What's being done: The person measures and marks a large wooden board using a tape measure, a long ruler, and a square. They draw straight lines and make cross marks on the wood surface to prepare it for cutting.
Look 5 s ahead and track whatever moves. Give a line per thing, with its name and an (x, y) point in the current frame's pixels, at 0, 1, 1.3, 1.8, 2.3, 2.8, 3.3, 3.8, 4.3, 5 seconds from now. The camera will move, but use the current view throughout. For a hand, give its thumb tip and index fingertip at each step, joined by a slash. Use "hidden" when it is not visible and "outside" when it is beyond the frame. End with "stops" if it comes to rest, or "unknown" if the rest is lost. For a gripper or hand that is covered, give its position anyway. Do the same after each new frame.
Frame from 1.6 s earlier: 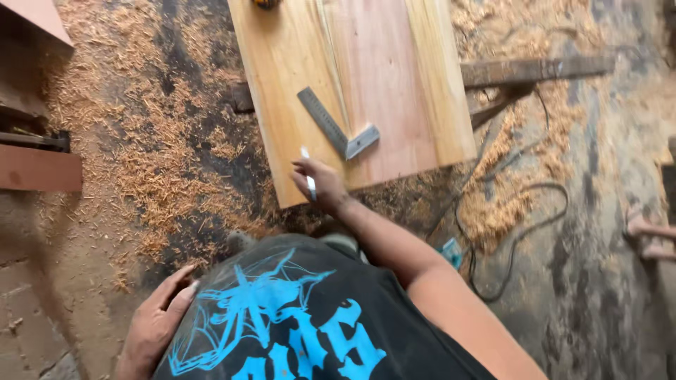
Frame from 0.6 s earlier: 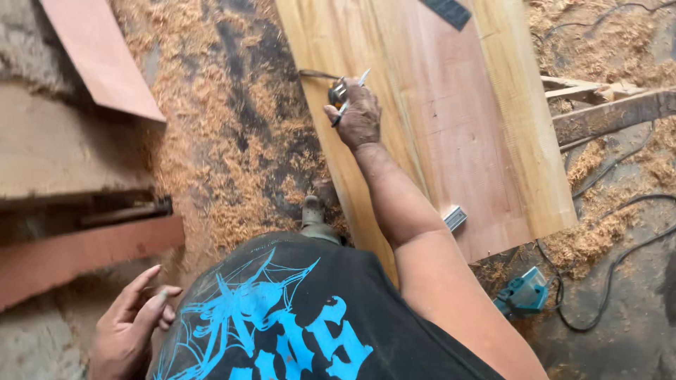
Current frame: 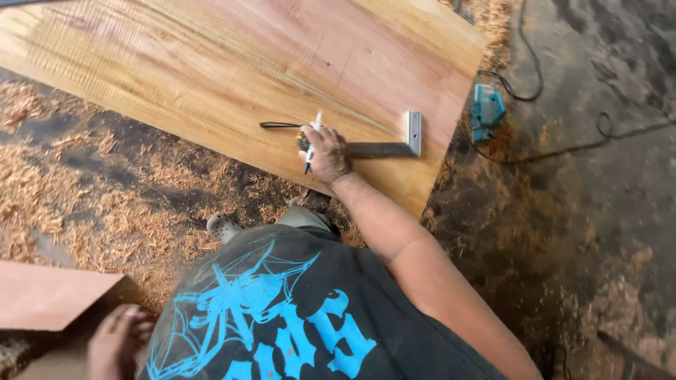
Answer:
white pen with black cap: (313, 142) (358, 168) (321, 167) (306, 171) (305, 171) (289, 197) (285, 175) (319, 180) (324, 222) (348, 237)
yellow and black tape measure: (304, 139) (340, 155) (340, 148) (346, 156) stops
large black framing square: (19, 2) (19, 2) (19, 2) outside outside outside outside (187, 3) outside outside
left hand: (134, 295)/(139, 290) (140, 127)/(129, 115) (67, 21)/outside (37, 19)/outside (44, 26)/outside (59, 48)/outside (87, 70)/(117, 18) (125, 74)/(120, 28) (119, 67)/(108, 20) (213, 93)/(210, 57)
right hand: (294, 146)/(295, 123) (338, 162)/(358, 143) (313, 152)/(335, 140) (298, 155)/(322, 150) (296, 154)/(321, 149) (264, 174)/(278, 175) (258, 156)/(278, 155) (301, 164)/(311, 159) (308, 208)/(324, 211) (337, 223)/(349, 218)

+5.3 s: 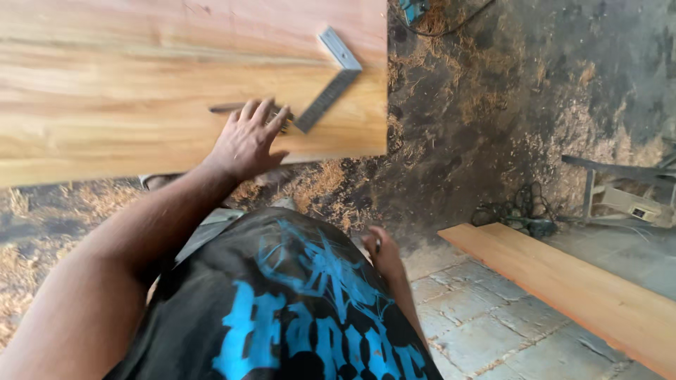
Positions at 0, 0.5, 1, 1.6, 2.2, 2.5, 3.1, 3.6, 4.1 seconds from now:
white pen with black cap: (377, 244) hidden hidden hidden hidden hidden outside outside outside
yellow and black tape measure: (281, 120) (276, 117) (258, 104) (373, 135) (360, 117) (315, 146) (235, 185) (222, 185) (222, 183)
left hand: (286, 153)/(289, 102) (294, 124)/(291, 82) (287, 109)/(249, 78) (392, 133)/(351, 110) (386, 107)/(336, 93) (321, 137)/(288, 140) (218, 149)/(231, 188) (209, 156)/(222, 196) (203, 147)/(196, 175)
right hand: (360, 230)/(367, 218) (409, 236)/(412, 228) (458, 181)/(454, 178) (394, 131)/(385, 127) (375, 99)/(361, 88) outside outside outside outside

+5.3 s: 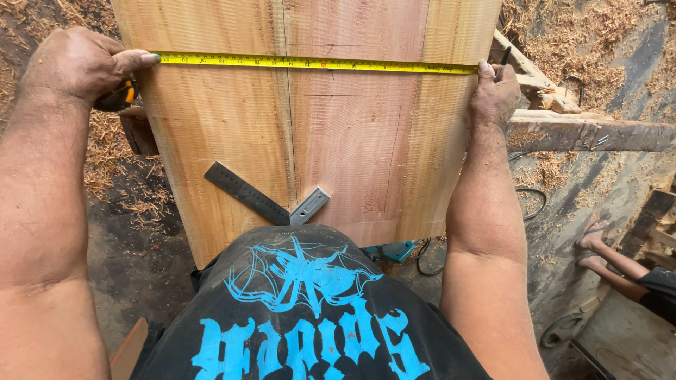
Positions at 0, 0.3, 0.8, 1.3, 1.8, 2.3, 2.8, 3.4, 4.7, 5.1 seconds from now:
white pen with black cap: (505, 59) (518, 66) (427, 88) (397, 86) (401, 87) (384, 87) (352, 87) (348, 84) (251, 190) (270, 120)
yellow and black tape measure: (118, 95) (120, 93) (120, 93) (120, 95) (120, 97) (122, 96) (122, 95) (124, 91) outside outside
left hand: (161, 53)/(136, 53) (162, 52)/(137, 52) (160, 56)/(135, 54) (166, 52)/(140, 54) (168, 55)/(141, 52) (165, 58)/(133, 56) (167, 55)/(142, 48) (163, 53)/(132, 51) (19, 153)/(12, 162) outside
right hand: (484, 46)/(483, 60) (498, 47)/(498, 62) (392, 77)/(391, 79) (374, 74)/(374, 75) (373, 75)/(372, 78) (349, 72)/(349, 74) (323, 73)/(325, 72) (316, 64)/(318, 64) (237, 173)/(259, 151) (254, 98)/(284, 85)

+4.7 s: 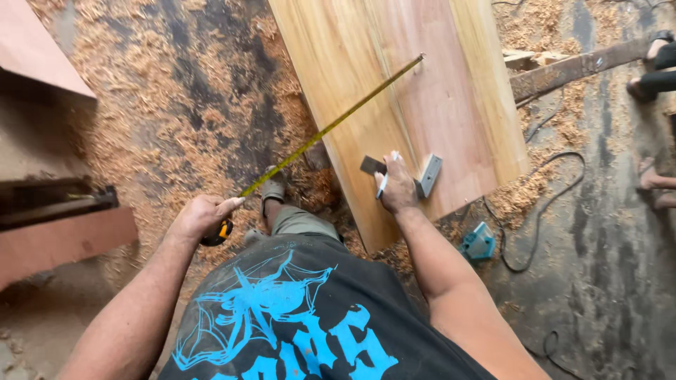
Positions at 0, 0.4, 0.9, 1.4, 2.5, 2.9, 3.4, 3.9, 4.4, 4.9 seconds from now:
white pen with black cap: (386, 177) (384, 125) outside outside (313, 38) outside outside outside stops
yellow and black tape measure: (217, 231) (158, 170) (45, 64) (48, 40) outside outside outside outside outside outside
left hand: (248, 197)/(234, 213) (184, 130)/(184, 153) (64, 13)/(77, 44) outside/(65, 23) outside outside outside/(204, 4) outside outside/(226, 1) outside/(228, 4)
right hand: (372, 169)/(383, 147) (371, 115)/(386, 101) outside outside (301, 35)/(313, 26) outside outside outside outside outside

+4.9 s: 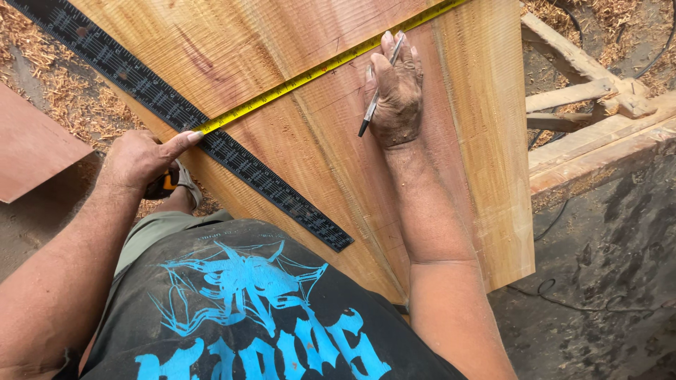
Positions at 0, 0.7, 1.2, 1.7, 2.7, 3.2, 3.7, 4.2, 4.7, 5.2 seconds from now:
white pen with black cap: (380, 87) (380, 89) (387, 93) (414, 59) (408, 72) (367, 102) (362, 107) (350, 137) outside hidden
yellow and black tape measure: (162, 184) (160, 187) (166, 189) (161, 194) (167, 202) (170, 201) (172, 201) (174, 198) (146, 181) outside
left hand: (206, 132)/(175, 170) (206, 137)/(176, 174) (210, 139)/(182, 175) (206, 144)/(178, 181) (208, 154)/(182, 187) (212, 150)/(185, 178) (213, 150)/(180, 180) (214, 151)/(182, 174) (200, 142)/(183, 151) outside
right hand: (371, 69)/(372, 58) (368, 72)/(370, 62) (375, 70)/(376, 58) (375, 63)/(373, 63) (374, 73)/(373, 74) (332, 101)/(334, 98) (331, 101)/(331, 96) (321, 114)/(319, 114) outside unknown

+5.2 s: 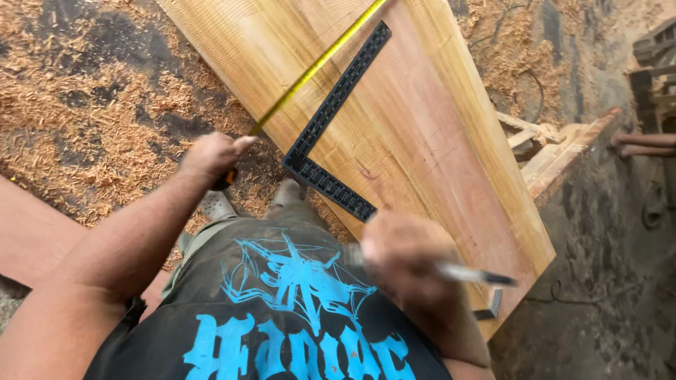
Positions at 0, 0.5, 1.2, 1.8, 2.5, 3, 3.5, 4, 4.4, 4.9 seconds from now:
white pen with black cap: (454, 271) (320, 125) (376, 54) (370, 63) (366, 65) (397, 39) (380, 38) (381, 37) (380, 55) (354, 60)
yellow and black tape measure: (224, 177) (217, 147) (228, 139) (235, 138) (232, 138) (223, 147) stops
large black framing square: (354, 203) (351, 209) (326, 166) stops
left hand: (262, 134)/(241, 162) (258, 101)/(224, 131) (251, 108)/(226, 133) (253, 108)/(229, 135) (249, 110)/(230, 143) stops
right hand: (375, 262)/(373, 263) (301, 117)/(298, 108) (357, 39)/(357, 29) (355, 50)/(354, 42) (354, 56)/(354, 49) (375, 33)/(367, 33) (358, 42)/(358, 43) (357, 43)/(358, 44) (360, 50)/(359, 54) (331, 61)/(329, 56)

